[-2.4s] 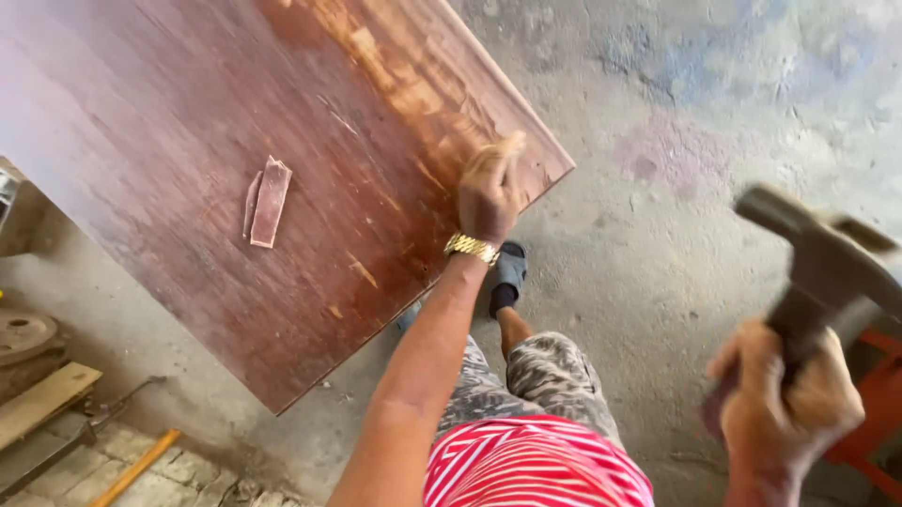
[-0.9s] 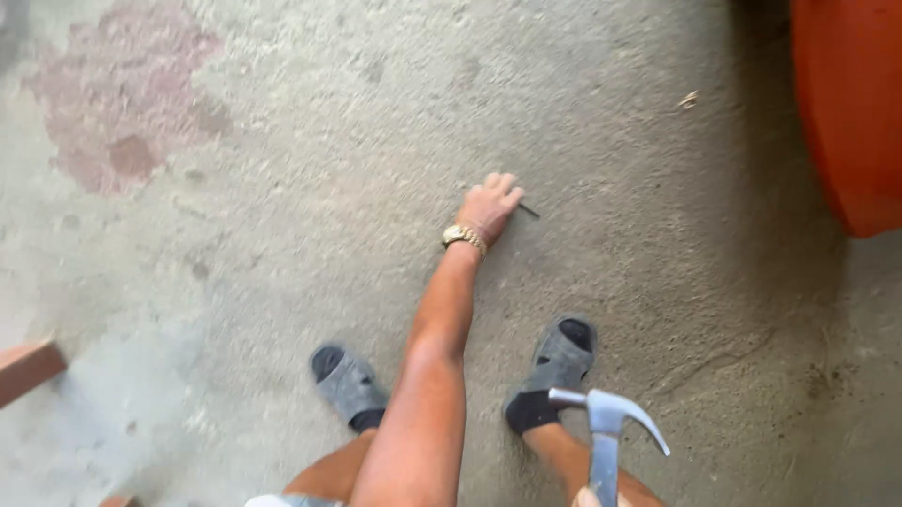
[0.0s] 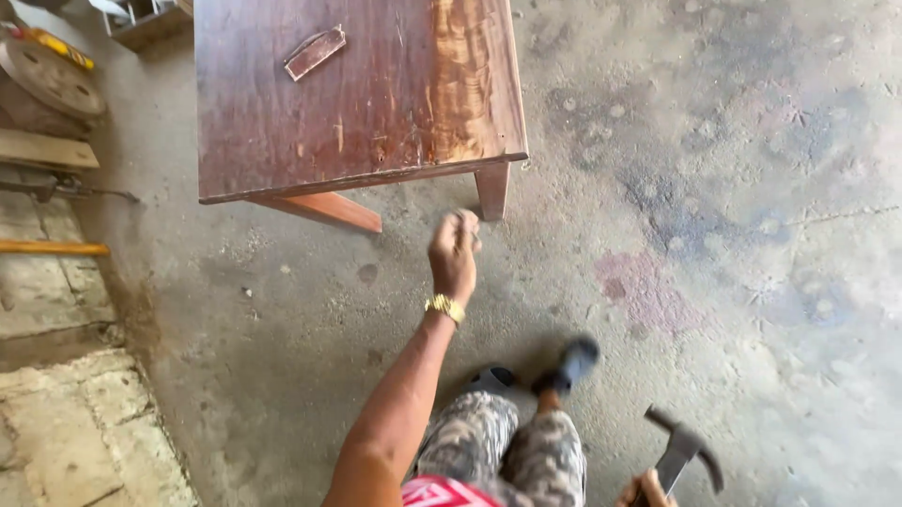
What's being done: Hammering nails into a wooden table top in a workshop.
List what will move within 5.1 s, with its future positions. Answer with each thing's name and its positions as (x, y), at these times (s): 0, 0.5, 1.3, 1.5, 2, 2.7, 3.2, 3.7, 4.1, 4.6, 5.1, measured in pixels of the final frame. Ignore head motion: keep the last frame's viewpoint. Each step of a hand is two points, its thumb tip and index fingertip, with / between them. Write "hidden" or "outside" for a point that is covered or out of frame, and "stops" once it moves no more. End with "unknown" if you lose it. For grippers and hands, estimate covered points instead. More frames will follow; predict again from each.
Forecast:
claw hammer with dark handle: (674, 462) (707, 302) (587, 214) (585, 209) (514, 132) (511, 93) (520, 86) (494, 67) (624, 176) (826, 263) (735, 75)
large steel nail: (471, 234) (450, 133) (457, 128) (469, 130) (471, 129) (475, 129) (474, 134) (476, 135) (461, 142) (473, 103) outside
left hand: (468, 218)/(475, 221) (457, 134)/(455, 129) (468, 129)/(467, 128) (473, 130)/(472, 126) (479, 140)/(477, 127) (477, 138)/(477, 129) (470, 139)/(473, 124) (477, 136)/(476, 130) (467, 134)/(471, 138) (472, 108)/(463, 92) outside
right hand: (647, 469)/(639, 480) (692, 291)/(690, 309) (574, 220)/(582, 238) (571, 217)/(579, 236) (509, 151)/(529, 152) (503, 115)/(520, 89) (507, 113)/(524, 80) (477, 76)/(486, 70) (608, 192)/(627, 165) (813, 267)/(831, 294) (737, 91)/(764, 109)

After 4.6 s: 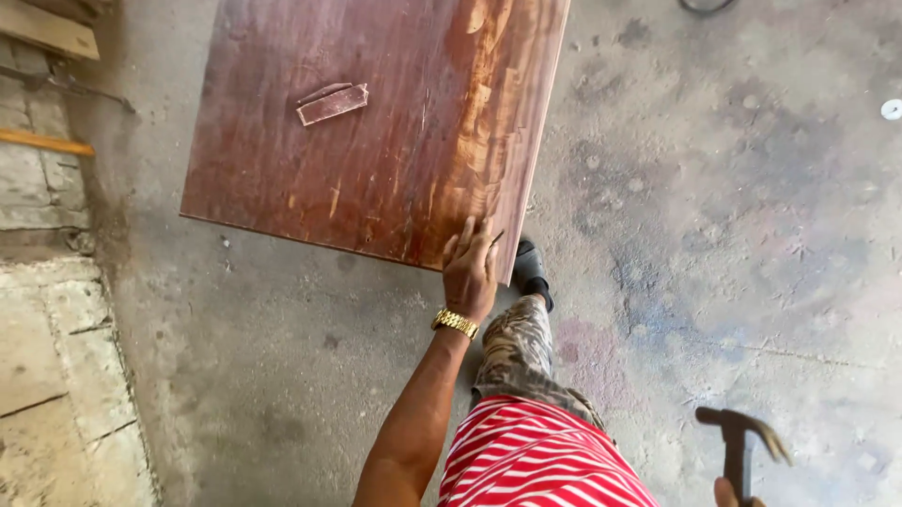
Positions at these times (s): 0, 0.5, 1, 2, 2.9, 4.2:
claw hammer with dark handle: (736, 465) (743, 298) (753, 246) (831, 27) outside outside
large steel nail: (496, 239) (553, 91) (538, 78) outside outside outside
left hand: (493, 243)/(490, 221) (536, 110)/(538, 98) (537, 83)/(524, 88) outside outside outside
right hand: (724, 465)/(727, 490) (736, 320)/(749, 349) (748, 267)/(768, 294) (835, 35)/(863, 58) outside outside

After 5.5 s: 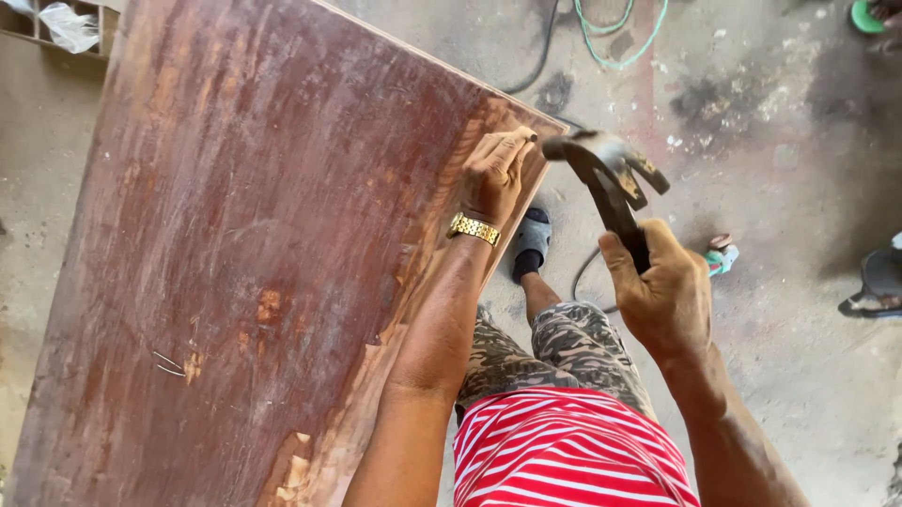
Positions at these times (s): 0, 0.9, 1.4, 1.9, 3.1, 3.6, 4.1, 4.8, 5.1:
claw hammer with dark handle: (615, 208) (607, 162) (635, 177) (629, 182) (582, 181) (646, 211) (715, 308) (690, 298) (679, 254)
large steel nail: (530, 139) (524, 139) (508, 129) (511, 129) hidden (529, 144) (475, 123) (508, 132) (525, 136)
left hand: (525, 143)/(526, 132) (521, 143)/(521, 136) (517, 138)/(516, 127) (520, 135)/(517, 124) (518, 144)/(519, 132) (528, 145)/(523, 136) (490, 126)/(489, 115) (524, 135)/(524, 128) (530, 139)/(531, 131)
right hand: (605, 240)/(621, 249) (592, 202)/(615, 200) (616, 208)/(630, 230) (613, 212)/(623, 239) (576, 206)/(601, 205) (623, 244)/(639, 247) (700, 309)/(695, 335) (677, 304)/(678, 336) (666, 274)/(669, 300)

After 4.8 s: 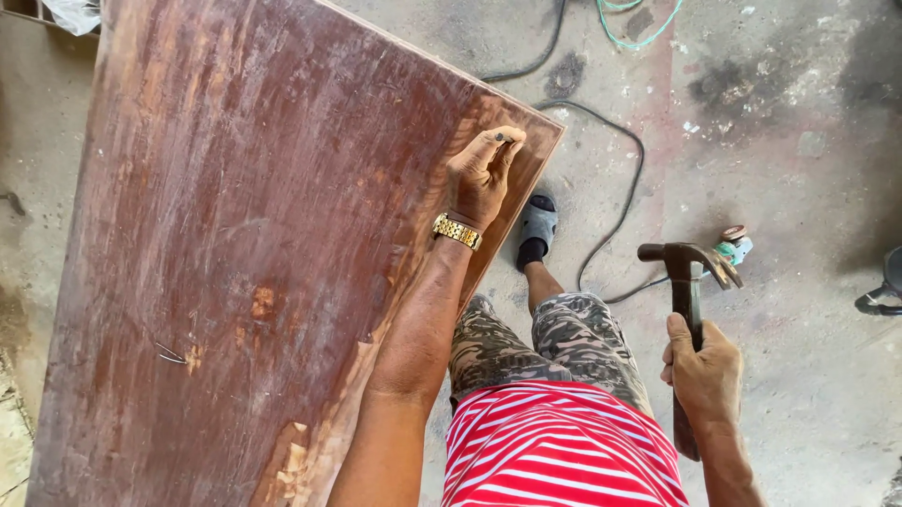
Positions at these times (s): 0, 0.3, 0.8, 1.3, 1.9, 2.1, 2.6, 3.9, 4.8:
claw hammer with dark handle: (686, 313) (675, 270) (596, 193) (621, 211) (641, 190) (642, 197) (639, 199) (591, 178) (653, 194)
large steel nail: (500, 138) (518, 143) (527, 148) (530, 145) (507, 127) (514, 131) (527, 140) hidden (494, 121)
right hand: (672, 318)/(672, 350) (660, 291)/(663, 317) (583, 223)/(609, 225) (600, 231)/(622, 194) (623, 226)/(649, 247) (626, 235)/(646, 256) (616, 228)/(642, 237) (609, 212)/(634, 197) (633, 236)/(654, 250)

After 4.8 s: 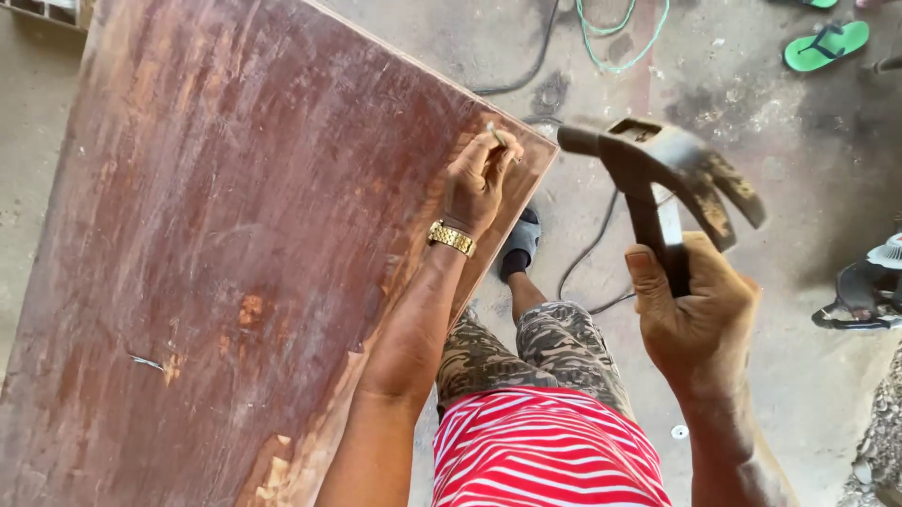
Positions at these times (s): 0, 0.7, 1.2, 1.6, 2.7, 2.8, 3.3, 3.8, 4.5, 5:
claw hammer with dark handle: (651, 211) (638, 214) (619, 201) (606, 187) (647, 181) (682, 163) (739, 285) (669, 229) hidden hidden
large steel nail: (495, 134) (527, 147) (524, 148) (531, 151) (531, 154) (512, 128) (493, 194) (432, 165) (335, 118) (316, 157)
left hand: (510, 145)/(510, 136) (521, 157)/(528, 146) (522, 158)/(529, 147) (526, 159)/(530, 144) (523, 174)/(530, 163) (523, 173)/(529, 164) (478, 206)/(480, 204) (321, 83)/(309, 53) (331, 138)/(322, 125) (328, 134)/(321, 135)
right hand: (633, 250)/(651, 264) (625, 246)/(638, 263) (604, 230)/(624, 233) (596, 218)/(615, 218) (632, 214)/(657, 226) (666, 216)/(675, 238) (724, 301)/(730, 337) (663, 242)/(674, 278) unknown

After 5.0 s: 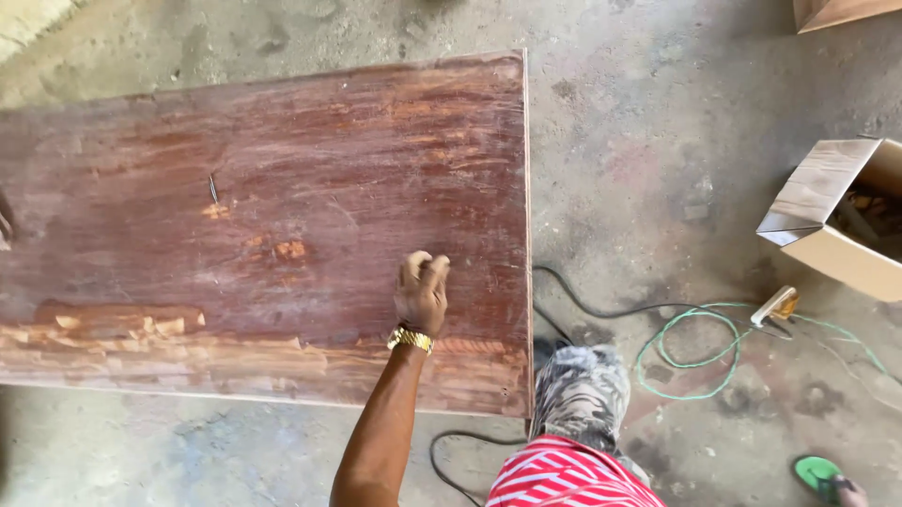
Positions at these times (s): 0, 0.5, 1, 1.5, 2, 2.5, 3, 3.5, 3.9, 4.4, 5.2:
claw hammer with dark handle: hidden hidden (733, 114) (696, 44) outside outside outside outside outside outside outside
large steel nail: (427, 265) (445, 108) (471, 59) (483, 73) (483, 63) (489, 60) (490, 62) (465, 77) (479, 56) (493, 52) (493, 57)
left hand: (447, 264)/(444, 260) (457, 105)/(455, 99) (481, 53)/(481, 50) (490, 66)/(488, 63) (490, 59)/(486, 56) (493, 66)/(488, 58) (496, 68)/(490, 60) (477, 69)/(476, 67) (487, 58)/(484, 57) (496, 59)/(492, 50) (494, 61)/(489, 54)

